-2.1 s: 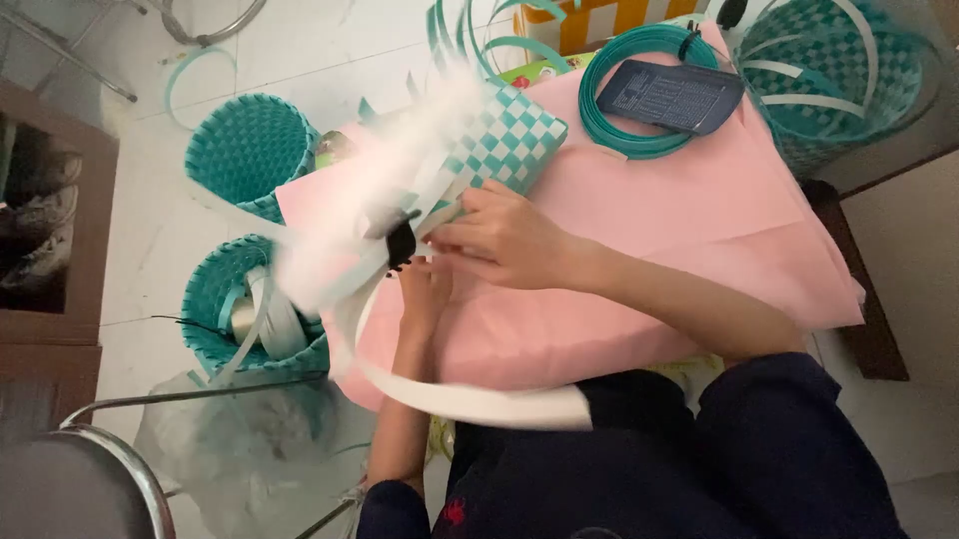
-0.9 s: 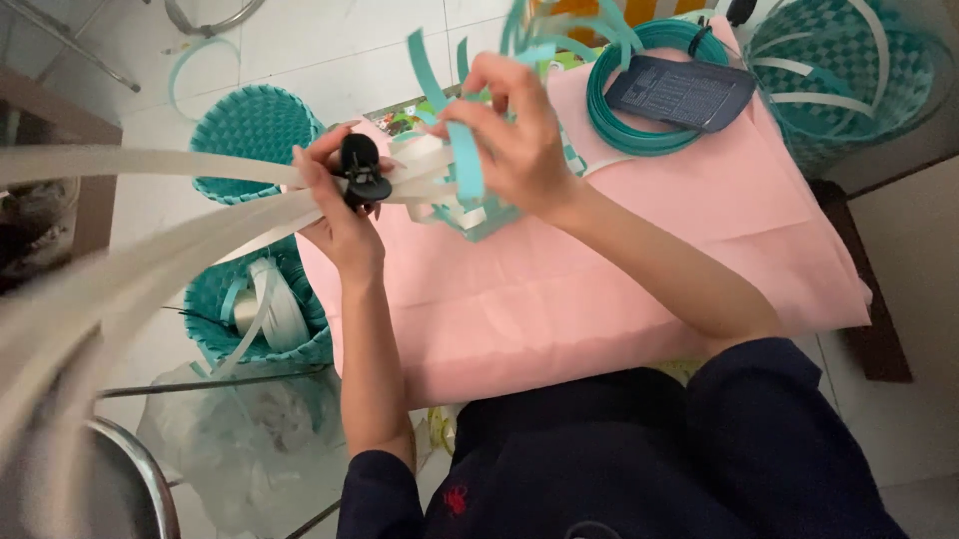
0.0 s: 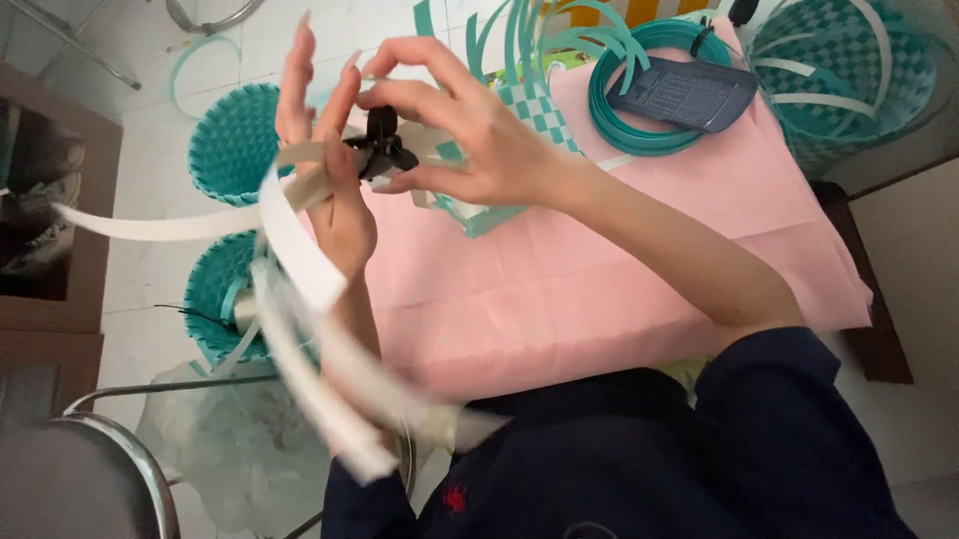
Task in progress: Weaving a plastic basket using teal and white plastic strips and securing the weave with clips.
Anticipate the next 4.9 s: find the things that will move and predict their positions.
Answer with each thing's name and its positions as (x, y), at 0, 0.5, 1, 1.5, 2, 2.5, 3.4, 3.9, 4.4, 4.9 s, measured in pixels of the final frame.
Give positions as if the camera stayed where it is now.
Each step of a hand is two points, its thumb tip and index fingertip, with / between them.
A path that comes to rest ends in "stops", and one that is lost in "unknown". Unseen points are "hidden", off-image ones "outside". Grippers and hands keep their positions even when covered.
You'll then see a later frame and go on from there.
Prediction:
teal and white partly woven basket: (502, 150) (493, 173) (497, 182) (498, 185) (487, 174) (507, 189) (564, 155) (568, 162) (573, 159) (564, 163)
black plastic spring clamp: (381, 145) (417, 133) (443, 144) (444, 140) (447, 117) (573, 50) (592, 42) (602, 38) (597, 20) (578, 33)
left hand: (332, 149)/(356, 74) (334, 134)/(384, 97) (323, 117)/(385, 122) (337, 126)/(396, 171) (304, 95)/(354, 130) outside/(533, 58) (538, 157)/(556, 133) (560, 124)/(566, 155) (543, 111)/(548, 130) (537, 114)/(541, 133)
right hand: (383, 179)/(364, 102) (414, 119)/(432, 86) (449, 108)/(455, 105) (449, 166)/(436, 129) (423, 169)/(393, 88) (492, 149)/(509, 108) (645, 30)/(603, 34) outside/(647, 17) outside outside

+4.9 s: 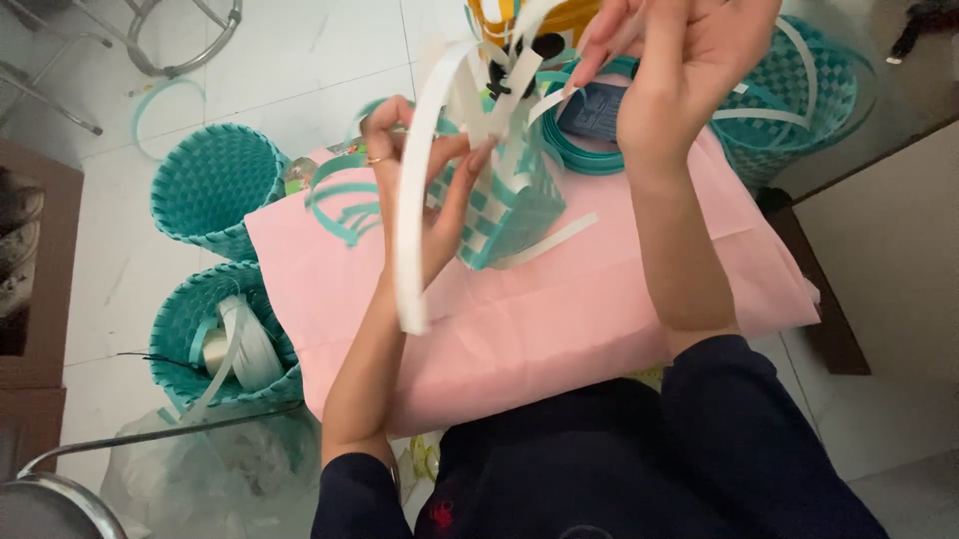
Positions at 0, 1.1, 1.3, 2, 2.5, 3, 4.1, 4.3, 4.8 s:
teal and white partly woven basket: (502, 192) (494, 208) (495, 204) (508, 185) (493, 186) (498, 185) (522, 187) (520, 185) (513, 187)
black plastic spring clamp: (502, 75) (477, 99) (479, 94) (547, 81) (562, 96) (616, 87) (631, 92) (630, 99) (624, 111)
left hand: (477, 147)/(483, 164) (441, 188)/(423, 217) (463, 169)/(450, 195) (547, 198)/(523, 147) (531, 225)/(488, 183) (544, 241)/(547, 200) (538, 241)/(545, 204) (550, 240)/(547, 212) (544, 239)/(541, 207)
right hand: outside outside outside (886, 77)/(799, 80) (554, 170)/(519, 152) (547, 178)/(584, 184) (559, 206)/(612, 203) (569, 190)/(608, 197) (570, 214)/(602, 220)

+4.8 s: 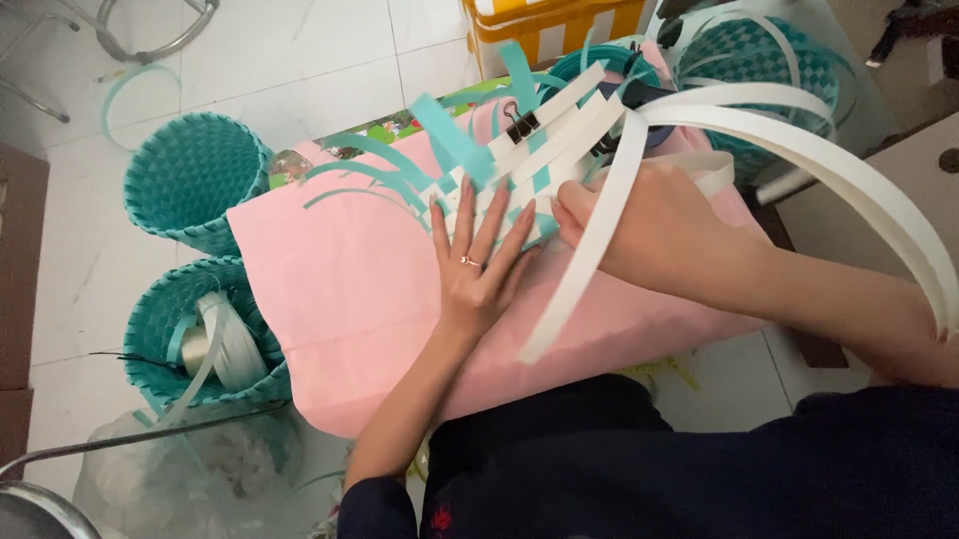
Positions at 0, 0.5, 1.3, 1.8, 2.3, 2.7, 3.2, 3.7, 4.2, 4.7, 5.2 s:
teal and white partly woven basket: (509, 187) (497, 188) (457, 204) (437, 216) (431, 216) (439, 226) (431, 217) (428, 219) stops
black plastic spring clamp: (622, 112) (587, 121) hidden hidden (534, 138) (551, 128) (534, 123) (526, 133) (531, 136) (537, 119) (540, 126)
left hand: (540, 240)/(537, 207) (529, 249)/(484, 208) (472, 256)/(432, 212) (443, 252)/(420, 229) (444, 248)/(414, 225) (452, 254)/(423, 231) (440, 252)/(409, 225) (442, 250)/(409, 225) (446, 252)/(417, 227) (437, 254)/(410, 226) (433, 251)/(408, 222)
right hand: (566, 215)/(599, 221) (582, 217)/(580, 202) (539, 219)/(522, 209) (486, 226)/(501, 226) (480, 233)/(486, 232) (485, 228)/(500, 219) (492, 214)/(482, 194) (485, 228)/(463, 214) (489, 229)/(472, 223) (479, 222)/(450, 210) (471, 214)/(432, 205)

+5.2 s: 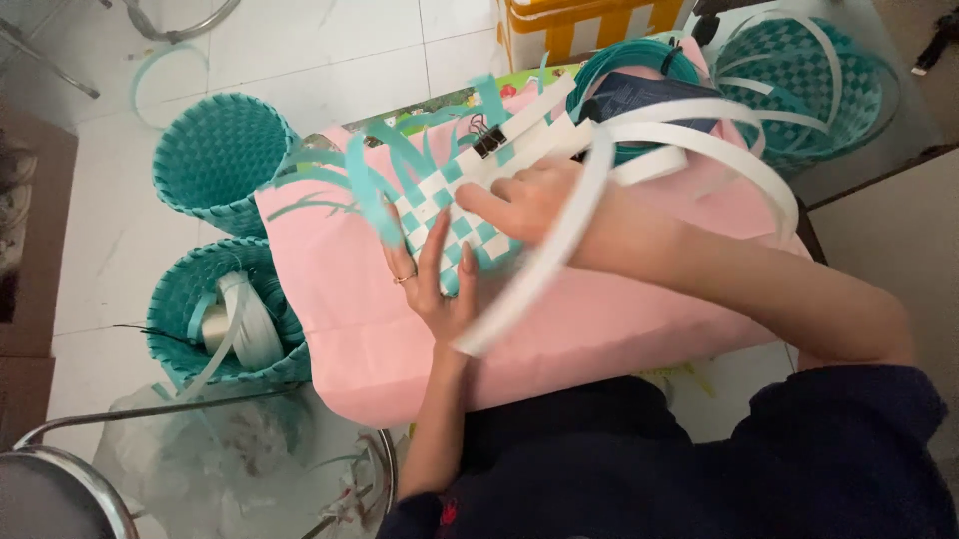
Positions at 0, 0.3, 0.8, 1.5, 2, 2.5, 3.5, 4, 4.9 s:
teal and white partly woven basket: (457, 213) (454, 213) (458, 214) (449, 212) (473, 205) (469, 193) (454, 201) (445, 196) (437, 194)
black plastic spring clamp: (586, 120) (581, 123) (572, 127) (561, 134) (604, 165) (597, 162) (547, 157) (542, 175) (534, 168)
left hand: (468, 242)/(445, 211) (466, 246)/(443, 223) (470, 250)/(437, 221) (401, 247)/(406, 273) (329, 246)/(368, 228) (332, 229)/(354, 210) (348, 215)/(370, 218) (398, 191)/(389, 172) (348, 202)/(376, 208)
right hand: (507, 206)/(469, 195) (486, 215)/(461, 197) (467, 223)/(444, 186) (541, 295)/(532, 295) (508, 253)/(564, 192) (505, 252)/(544, 189) (505, 241)/(496, 211) (499, 251)/(480, 235) (485, 252)/(464, 219)

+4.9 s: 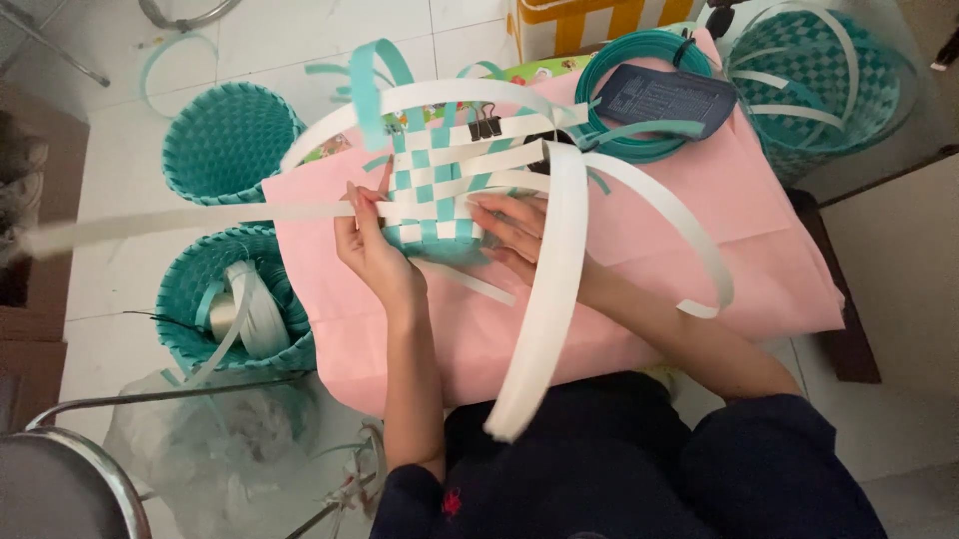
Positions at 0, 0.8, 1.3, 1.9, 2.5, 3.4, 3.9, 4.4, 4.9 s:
teal and white partly woven basket: (442, 187) (470, 176) (450, 165) (496, 135) (477, 134) (492, 151) (497, 161) (493, 170) (476, 145)
black plastic spring clamp: (541, 162) (557, 199) (568, 226) (626, 185) (627, 196) (627, 215) (635, 219) (638, 214) hidden
left hand: (353, 194)/(381, 200) (476, 182)/(479, 158) (523, 221)/(426, 187) (536, 197)/(506, 131) (513, 190)/(472, 160) (533, 215)/(487, 143) (548, 222)/(516, 183) (554, 229)/(522, 210) (541, 212)/(522, 169)
right hand: (489, 246)/(469, 212) (437, 167)/(446, 133) (389, 218)/(383, 215) (515, 2)/(490, 44) outside/(538, 17) (462, 115)/(458, 152) (460, 111)/(462, 151) (513, 91)/(495, 133) (610, 189)/(592, 169)

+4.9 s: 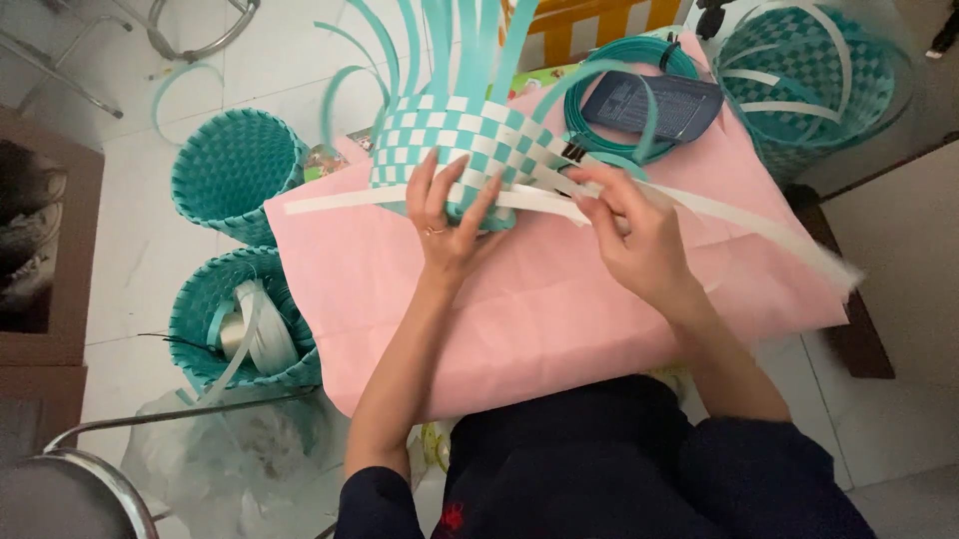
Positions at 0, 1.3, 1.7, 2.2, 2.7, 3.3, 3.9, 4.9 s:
teal and white partly woven basket: (454, 157) (449, 163) (444, 162) (452, 166) (463, 165) (455, 162) (483, 165) (477, 166)
black plastic spring clamp: hidden (572, 152) (560, 158) (571, 171) (582, 179) (586, 188) (591, 200) (600, 196)
left hand: (523, 219)/(502, 178) (524, 211)/(480, 185) (516, 211)/(460, 180) (522, 221)/(457, 194) (518, 224)/(473, 213) (511, 235)/(485, 237) (522, 243)/(490, 226) (532, 240)/(482, 207)
right hand: (584, 193)/(565, 175) (535, 171)/(541, 189) (534, 189)/(529, 204) (528, 191)/(531, 202) (512, 195)/(519, 208) (513, 227)/(488, 162) (672, 179)/(776, 146) (474, 171)/(467, 173)

